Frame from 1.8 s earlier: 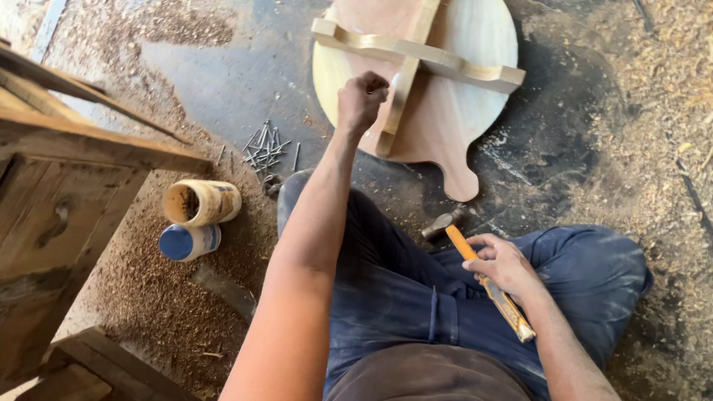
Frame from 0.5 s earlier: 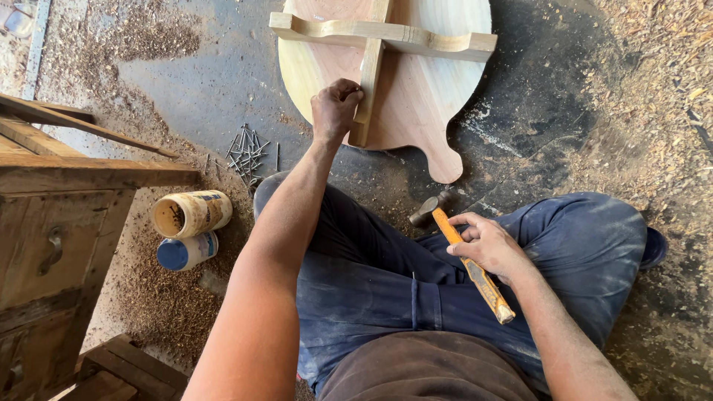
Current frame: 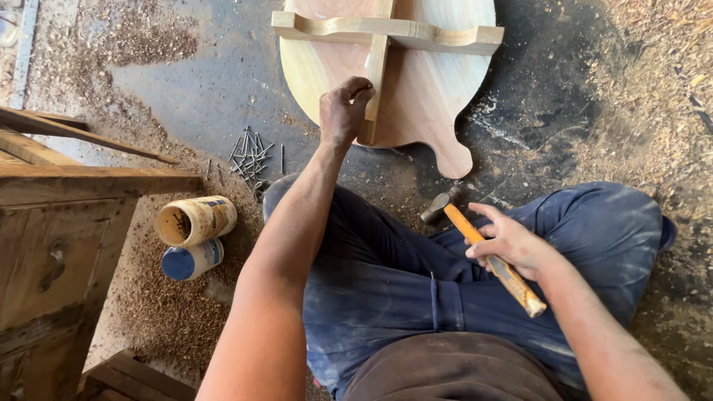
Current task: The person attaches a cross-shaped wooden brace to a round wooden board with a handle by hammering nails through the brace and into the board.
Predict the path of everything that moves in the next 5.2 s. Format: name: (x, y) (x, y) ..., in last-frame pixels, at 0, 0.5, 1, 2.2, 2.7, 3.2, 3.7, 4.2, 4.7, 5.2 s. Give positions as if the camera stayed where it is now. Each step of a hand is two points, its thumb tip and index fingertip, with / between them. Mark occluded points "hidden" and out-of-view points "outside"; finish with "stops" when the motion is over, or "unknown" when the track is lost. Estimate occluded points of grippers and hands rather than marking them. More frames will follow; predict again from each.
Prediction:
orange-handled hammer: (477, 242) (483, 221) (477, 184) (443, 112) (408, 107) (416, 108) (413, 117) (410, 129) (490, 39) (550, 11)
metal nail: (369, 88) (371, 91) (370, 93) (371, 104) (371, 108) (371, 110) (376, 107) hidden hidden hidden
left hand: (370, 90)/(369, 84) (370, 90)/(371, 88) (369, 94)/(370, 91) (368, 100)/(372, 97) (371, 105)/(371, 99) (371, 106)/(370, 100) (372, 110)/(367, 99) (376, 135)/(368, 153) (375, 136)/(366, 157) (373, 139)/(367, 159)
right hand: (474, 256)/(472, 209) (498, 269)/(484, 252) (479, 255)/(483, 239) (457, 199)/(466, 180) (447, 186)/(453, 166) (449, 183)/(454, 165) (446, 185)/(447, 170) (447, 191)/(449, 160) (457, 154)/(456, 150) (467, 110)/(481, 91)

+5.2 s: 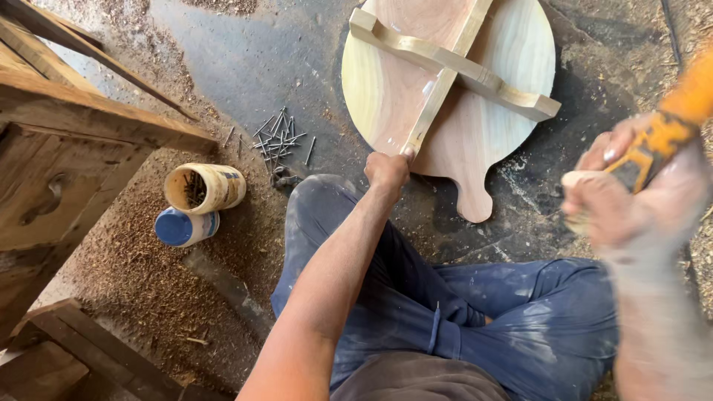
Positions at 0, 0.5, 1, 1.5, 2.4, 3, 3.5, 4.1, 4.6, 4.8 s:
orange-handled hammer: (685, 106) (545, 79) (468, 129) (460, 139) (524, 156) (460, 160) (546, 141) (467, 150) (516, 162) (461, 152)
left hand: (412, 152)/(398, 168) (412, 145)/(395, 160) (412, 151)/(390, 161) (409, 153)/(393, 162) (411, 152)/(393, 163) (406, 151)/(388, 156) (411, 151)/(389, 162) (411, 153)/(393, 159) (410, 158)/(389, 167) (411, 158)/(389, 165)
right hand: (561, 163)/(587, 151) (520, 187)/(532, 173) (487, 201)/(493, 187) (468, 204)/(479, 193) (474, 211)/(475, 211) (462, 207)/(472, 194) (483, 198)/(495, 187) (470, 200)/(479, 198) (476, 207)/(484, 191) (461, 211)/(472, 201)

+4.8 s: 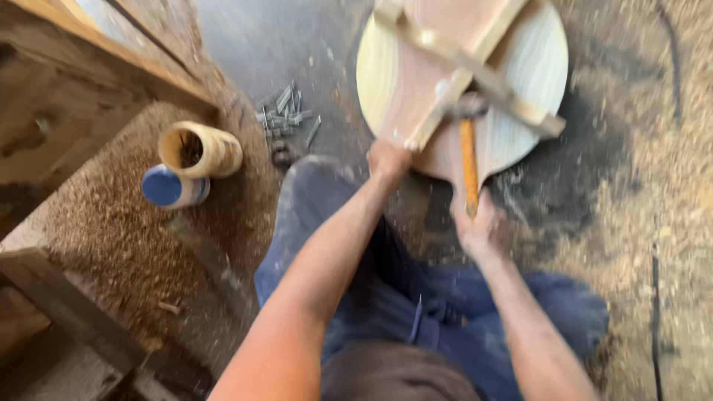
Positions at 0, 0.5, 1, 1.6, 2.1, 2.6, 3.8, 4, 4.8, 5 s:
orange-handled hammer: (469, 154) (453, 164) (455, 169) (455, 258) (454, 267) (457, 271) (451, 264) stops
round wooden board with cross brace: (462, 76) (462, 85) (460, 92) (463, 65) (476, 78) stops
metal nail: hidden hidden hidden hidden hidden hidden (375, 100) (395, 103) (393, 111) (387, 115)
left hand: (416, 152)/(392, 156) (417, 155)/(394, 158) (408, 153)/(390, 156) (410, 133)/(389, 138) (279, 100)/(274, 100) (306, 103)/(307, 102) (364, 104)/(372, 90) (396, 108)/(396, 90) (398, 107)/(399, 106) (400, 114)/(399, 110)
right hand: (460, 213)/(471, 204) (454, 214)/(463, 202) (456, 224)/(467, 210) (462, 304)/(462, 295) (450, 291)/(452, 288) (449, 289)/(451, 288) (445, 285)/(448, 284) (444, 286)/(448, 282) (443, 290)/(445, 263) (443, 293)/(445, 264)

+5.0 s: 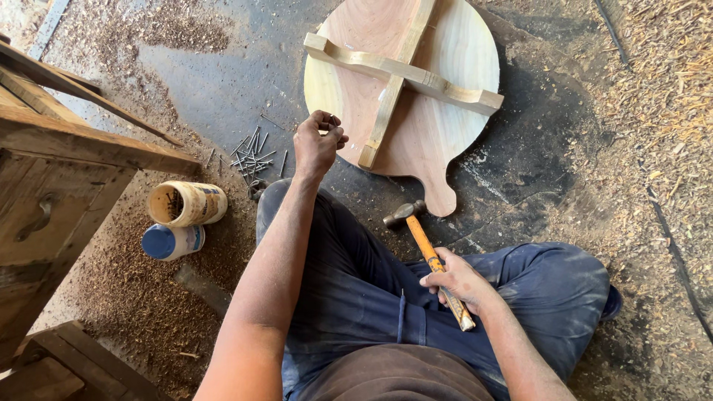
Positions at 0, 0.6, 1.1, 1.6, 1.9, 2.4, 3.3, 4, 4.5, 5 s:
orange-handled hammer: (428, 252) (425, 253) (427, 248) (428, 252) (428, 252) (504, 260) (489, 270) stops
round wooden board with cross brace: (402, 80) (402, 80) (402, 80) (402, 80) (402, 80) (402, 70) (383, 83) (375, 66) (384, 77) (411, 94)
metal nail: (328, 133) (338, 117) (337, 120) (344, 114) (350, 122) hidden hidden hidden hidden hidden
left hand: (339, 128)/(338, 125) (341, 121)/(341, 116) (341, 126)/(341, 123) (346, 120)/(347, 114) (359, 121)/(362, 118) (401, 92)/(404, 86) (357, 108)/(364, 106) (365, 103)/(371, 101) (365, 103)/(375, 101) (379, 91)/(389, 102)
right hand: (423, 283)/(425, 255) (424, 280)/(426, 270) (420, 273)/(421, 256) (419, 276)/(420, 257) (421, 277)/(422, 257) (507, 289)/(497, 256) (512, 231)/(514, 185) (529, 33)/(506, 15) (442, 47)/(446, 3) (467, 147)/(499, 111)

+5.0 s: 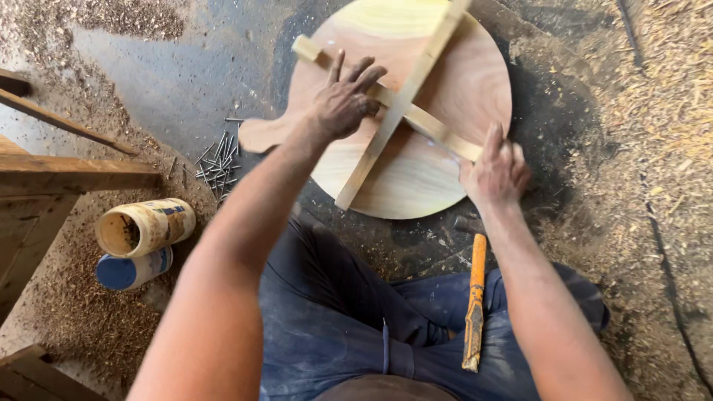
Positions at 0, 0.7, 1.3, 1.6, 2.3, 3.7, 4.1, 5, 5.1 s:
orange-handled hammer: (477, 284) (477, 284) (477, 284) (477, 289) (504, 291) (502, 211) (476, 201) (464, 198) (479, 212)
round wooden board with cross brace: (399, 107) (425, 148) (421, 111) stops
metal nail: hidden hidden hidden (429, 143) (461, 142) (453, 149) (453, 144) (448, 141) hidden
left hand: (363, 103)/(375, 114) (351, 182)/(352, 178) (343, 126)/(342, 122) (429, 147)/(429, 140) (460, 135)/(466, 138) (442, 142)/(455, 144) (445, 141)/(457, 143) (439, 144)/(451, 142) (428, 126)/(454, 110)
right hand: (460, 162)/(497, 124) (477, 196)/(529, 169) (473, 235)/(506, 202) (451, 310)/(486, 270) (490, 328)/(488, 321) (452, 263)/(462, 256) (447, 261)/(455, 256) (438, 254)/(442, 251) (448, 264)/(457, 258)

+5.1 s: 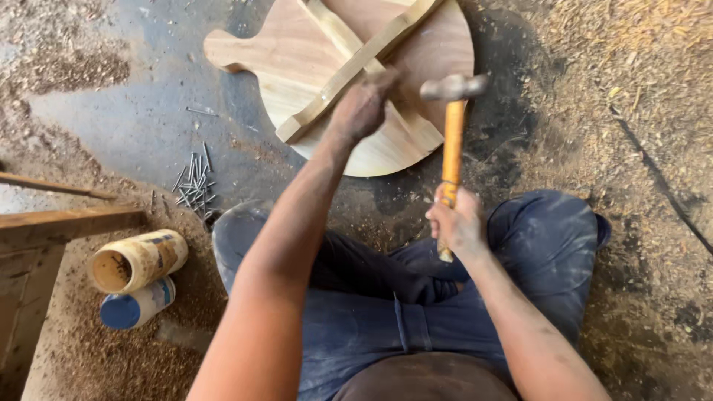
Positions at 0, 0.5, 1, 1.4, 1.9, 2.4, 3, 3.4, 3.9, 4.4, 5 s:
orange-handled hammer: (452, 156) (432, 156) (422, 162) (617, 281) (647, 288) (609, 189) (657, 251) (438, 146) (440, 137) (418, 158) (454, 153)
left hand: (380, 77)/(401, 54) (379, 64)/(356, 13) (376, 47)/(358, 7) (367, 60)/(357, 22) (385, 70)/(357, 21) (385, 72)/(358, 23) (379, 72)/(356, 29) (376, 63)/(359, 15) (373, 52)/(359, 9) (378, 60)/(359, 14) (374, 55)/(358, 10)
right hand: (430, 206)/(437, 197) (411, 200)/(415, 197) (407, 199)/(408, 201) (465, 216)/(475, 219) (481, 216)/(485, 218) (458, 205)/(469, 202) (530, 205)/(518, 203) (416, 191)/(420, 192) (413, 188)/(418, 193) (393, 188)/(396, 189) (416, 186)/(421, 187)

